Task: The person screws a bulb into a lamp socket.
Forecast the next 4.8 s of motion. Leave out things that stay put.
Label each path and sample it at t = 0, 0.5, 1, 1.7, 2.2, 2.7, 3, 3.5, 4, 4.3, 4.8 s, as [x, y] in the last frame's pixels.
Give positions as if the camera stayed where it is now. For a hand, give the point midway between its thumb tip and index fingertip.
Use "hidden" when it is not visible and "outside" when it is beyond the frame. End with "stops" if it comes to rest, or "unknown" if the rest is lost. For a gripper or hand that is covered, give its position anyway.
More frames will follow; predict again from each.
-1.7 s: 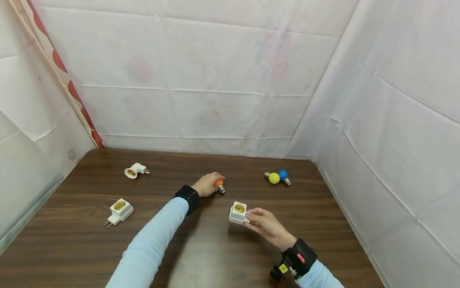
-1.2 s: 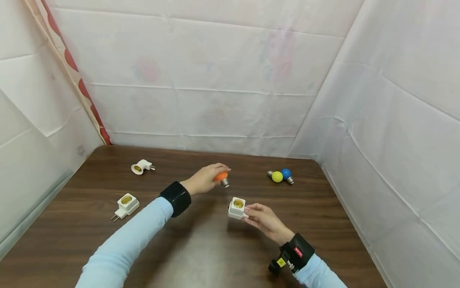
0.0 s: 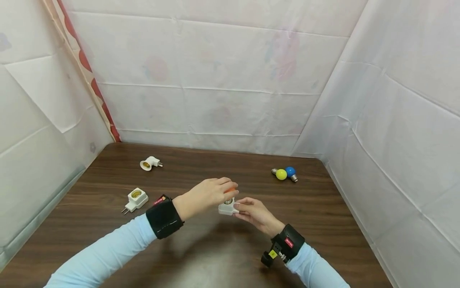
left hand: [224, 195] [221, 199] [219, 192] [216, 195] [215, 194] [217, 189] [217, 193] stops

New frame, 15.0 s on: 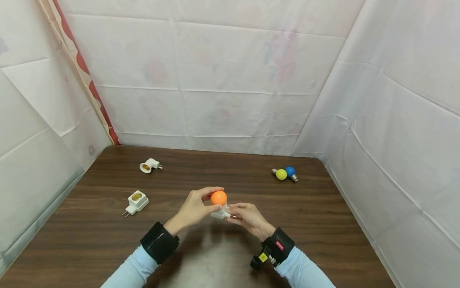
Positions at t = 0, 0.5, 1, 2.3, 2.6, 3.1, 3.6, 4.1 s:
white square lamp socket with plug: [220, 214] [220, 215] [220, 214] [210, 222] [210, 208] [213, 182] [213, 169] [213, 167]
orange light bulb: [218, 198] [219, 201] [217, 200] [210, 211] [210, 197] [213, 171] [213, 160] [213, 158]
left hand: [216, 199] [216, 202] [214, 201] [200, 219] [201, 205] [204, 178] [204, 166] [204, 163]
right hand: [220, 210] [220, 213] [220, 212] [211, 226] [211, 212] [212, 182] [212, 170] [213, 167]

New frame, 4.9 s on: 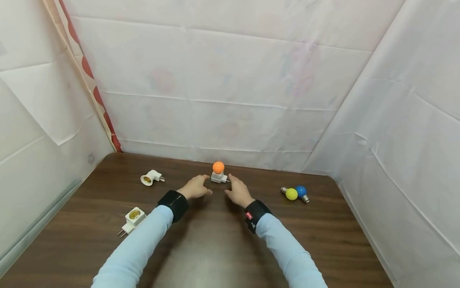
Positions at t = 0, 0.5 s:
left hand: [204, 185] [169, 207]
right hand: [220, 183] [200, 214]

